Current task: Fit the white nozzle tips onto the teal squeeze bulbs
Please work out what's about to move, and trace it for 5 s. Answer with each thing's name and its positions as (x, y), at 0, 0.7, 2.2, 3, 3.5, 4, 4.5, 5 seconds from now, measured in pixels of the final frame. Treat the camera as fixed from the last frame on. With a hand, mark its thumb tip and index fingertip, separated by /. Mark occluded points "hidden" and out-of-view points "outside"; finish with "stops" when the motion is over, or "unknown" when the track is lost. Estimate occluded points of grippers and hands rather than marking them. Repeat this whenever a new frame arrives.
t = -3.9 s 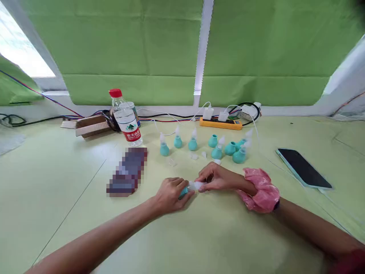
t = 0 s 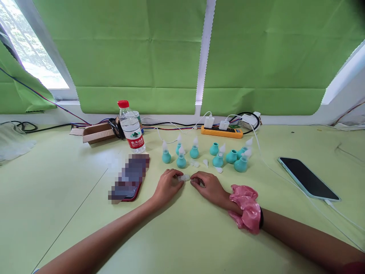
teal squeeze bulb: (214, 149) (214, 149) (214, 149) (214, 149) (201, 175) (205, 186) (205, 191) (206, 196)
clear plastic connector: (184, 178) (186, 182) (187, 186) (185, 181) (178, 172) (188, 180) (192, 187) (193, 192)
left hand: (182, 182)/(184, 177) (188, 186)/(189, 180) (192, 190)/(190, 190) (190, 188)/(187, 180) (181, 176)/(180, 169) (190, 182)/(190, 179) (196, 190)/(195, 187) (197, 197)/(199, 191)
right hand: (193, 181)/(191, 180) (191, 184)/(185, 181) (193, 190)/(187, 185) unknown

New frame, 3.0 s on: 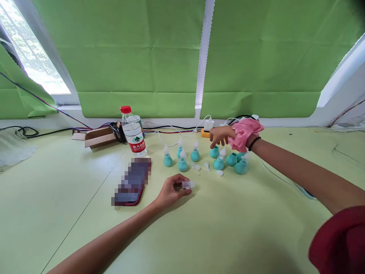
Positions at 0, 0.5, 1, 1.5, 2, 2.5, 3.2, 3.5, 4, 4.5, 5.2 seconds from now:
teal squeeze bulb: (214, 152) (203, 178) (207, 189) (207, 194) (208, 199) (181, 196) (185, 199) (184, 199) (183, 198) (185, 203) (167, 176)
white nozzle tip: (220, 173) (220, 173) (220, 173) (220, 173) (220, 173) (217, 178) (214, 187) (210, 187) (201, 189) (199, 191) (168, 168)
clear plastic connector: (188, 185) (181, 176) (191, 184) (194, 191) (195, 196) (183, 177) (196, 196) (196, 195) (193, 193) (194, 195) hidden
left hand: (193, 192)/(190, 184) (184, 179)/(182, 173) (193, 186)/(192, 182) (199, 193)/(197, 190) (200, 201)/(202, 195) (190, 183)/(193, 183) (199, 200)/(198, 206) (200, 198)/(195, 206) (197, 195)/(191, 205) (198, 199)/(197, 199) (175, 171)/(171, 160)

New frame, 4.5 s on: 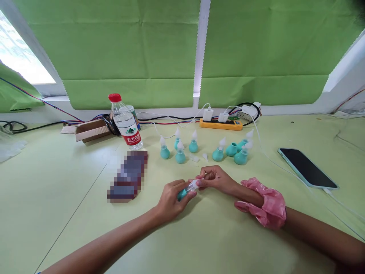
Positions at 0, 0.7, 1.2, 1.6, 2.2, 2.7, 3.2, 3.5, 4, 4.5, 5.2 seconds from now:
teal squeeze bulb: (182, 195) (164, 169) stops
white nozzle tip: (196, 183) (164, 161) stops
clear plastic connector: (195, 158) (195, 158) (193, 165) (191, 170) (189, 177) (189, 182) stops
left hand: (195, 192)/(194, 192) (171, 164)/(166, 152) (175, 181)/(174, 179) (193, 198)/(199, 198) (188, 183)/(192, 179) (189, 186)/(193, 182) (189, 185)/(193, 177) (190, 185)/(194, 177) (190, 185)/(192, 182) stops
right hand: (198, 186)/(202, 184) (195, 166)/(192, 156) (191, 164)/(190, 161) (191, 195)/(190, 192) (197, 183)/(198, 181) (200, 183)/(196, 183) (197, 180)/(194, 179) (197, 180)/(194, 178) (196, 182)/(189, 178) stops

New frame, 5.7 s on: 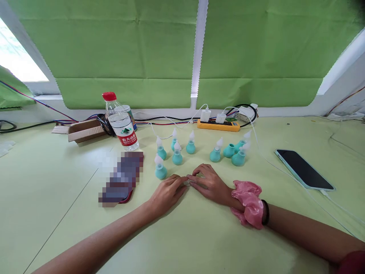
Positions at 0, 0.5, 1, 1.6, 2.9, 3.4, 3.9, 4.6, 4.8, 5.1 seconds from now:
teal squeeze bulb: (229, 151) (229, 151) (229, 151) (229, 151) (229, 151) (220, 166) (204, 197) (205, 185) (205, 186) (207, 191)
clear plastic connector: (186, 183) (188, 182) (189, 183) (188, 184) (192, 186) (190, 181) (185, 181) (188, 183) (189, 187) (193, 188)
left hand: (187, 187)/(189, 182) (186, 186)/(189, 181) (186, 187)/(191, 181) (185, 188)/(191, 182) (186, 189)/(192, 186) (183, 185)/(190, 175) (186, 187)/(187, 179) (194, 188)/(193, 184) (194, 192)/(197, 188) (191, 189)/(197, 175)
right hand: (192, 183)/(186, 178) (193, 182)/(190, 182) (193, 184)/(189, 181) (193, 184)/(189, 183) (231, 142)/(230, 132) unknown

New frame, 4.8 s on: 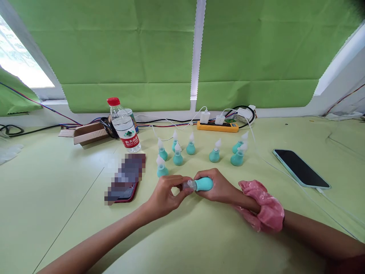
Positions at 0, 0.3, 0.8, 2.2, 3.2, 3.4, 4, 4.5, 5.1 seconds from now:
teal squeeze bulb: (163, 172) (163, 172) (163, 172) (163, 172) (163, 174) (163, 173) (197, 164) stops
teal squeeze bulb: (204, 184) (206, 189) (215, 185) (209, 189) (210, 153) (210, 149) stops
teal squeeze bulb: (237, 159) (237, 159) (237, 159) (237, 159) (237, 159) (237, 159) (237, 159) (237, 160) (223, 189)
white nozzle tip: (160, 161) (160, 161) (160, 161) (160, 161) (160, 162) (159, 160) (198, 151) stops
white nozzle tip: hidden hidden (186, 178) (192, 179) (211, 141) (213, 138) stops
white nozzle tip: (244, 148) (244, 148) (244, 148) (244, 148) (244, 148) (244, 148) (244, 148) (242, 147) (208, 186)
clear plastic connector: (189, 185) (192, 186) (202, 181) (198, 182) hidden hidden hidden hidden hidden
left hand: (194, 190)/(196, 186) (191, 187)/(196, 174) (188, 182)/(192, 174) (195, 181)/(194, 179) (166, 165)/(166, 153) (164, 164)/(165, 152) (200, 157)/(203, 152) (195, 155)/(198, 144) (208, 199)/(200, 202)
right hand: (199, 191)/(195, 189) (196, 199)/(200, 196) (204, 187)/(205, 187) (197, 191)/(199, 192) unknown

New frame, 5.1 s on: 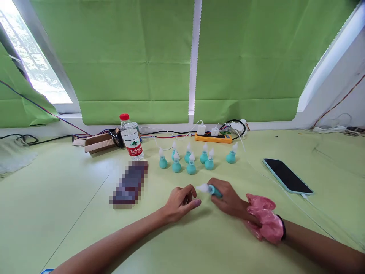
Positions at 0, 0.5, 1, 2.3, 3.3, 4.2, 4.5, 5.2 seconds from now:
teal squeeze bulb: (216, 192) (211, 186) (205, 190) (212, 183) (204, 199) (211, 174) (208, 171) (208, 172)
white nozzle tip: (202, 188) (186, 179) (186, 176) stops
clear plastic connector: (209, 189) (204, 182) (194, 183) (200, 173) (191, 195) hidden hidden (175, 182)
left hand: (201, 198)/(195, 202) (189, 182)/(185, 182) (194, 183)/(196, 187) (184, 183)/(183, 186) (194, 189)/(192, 196) (186, 181)/(186, 179) (187, 185)/(190, 175) (180, 156)/(182, 149)
right hand: (214, 195)/(211, 193) (205, 191)/(205, 184) (201, 184)/(197, 187) (207, 176)/(203, 185) (196, 201)/(196, 199) (206, 174)/(207, 171) (210, 170)/(209, 167) (210, 177)/(213, 170)

